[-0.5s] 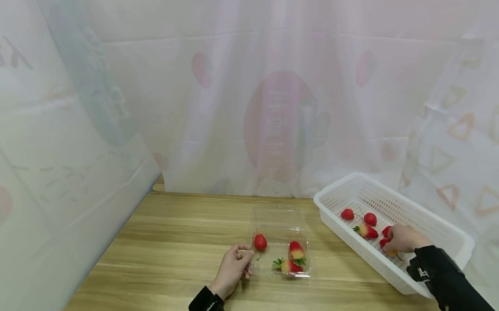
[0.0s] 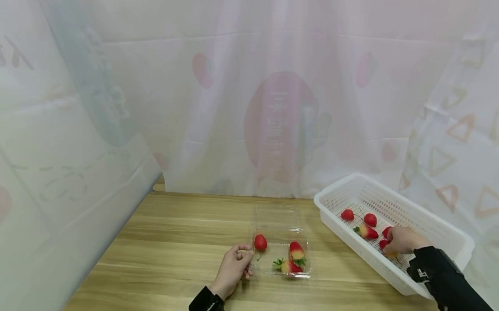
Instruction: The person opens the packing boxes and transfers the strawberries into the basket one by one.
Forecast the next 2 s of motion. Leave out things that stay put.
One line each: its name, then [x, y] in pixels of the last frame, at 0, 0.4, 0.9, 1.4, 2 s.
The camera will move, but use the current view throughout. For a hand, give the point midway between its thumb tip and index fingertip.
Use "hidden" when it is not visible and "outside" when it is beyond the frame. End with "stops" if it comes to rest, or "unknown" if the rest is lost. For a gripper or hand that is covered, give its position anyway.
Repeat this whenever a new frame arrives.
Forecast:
right hand: [379, 247] [377, 246] [377, 244] [376, 233] unknown

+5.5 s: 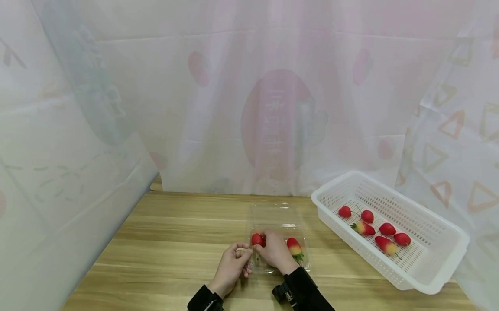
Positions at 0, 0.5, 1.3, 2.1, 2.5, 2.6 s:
small red strawberry: [257, 240] [258, 240] [259, 240] [266, 241] [278, 235] hidden
right hand: [251, 241] [250, 242] [251, 241] [259, 242] [271, 236] unknown

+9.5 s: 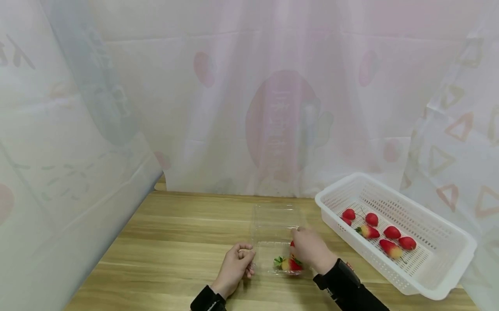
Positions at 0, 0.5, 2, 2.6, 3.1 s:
large red and yellow strawberry: [293, 246] hidden [285, 247] [284, 246] [284, 242]

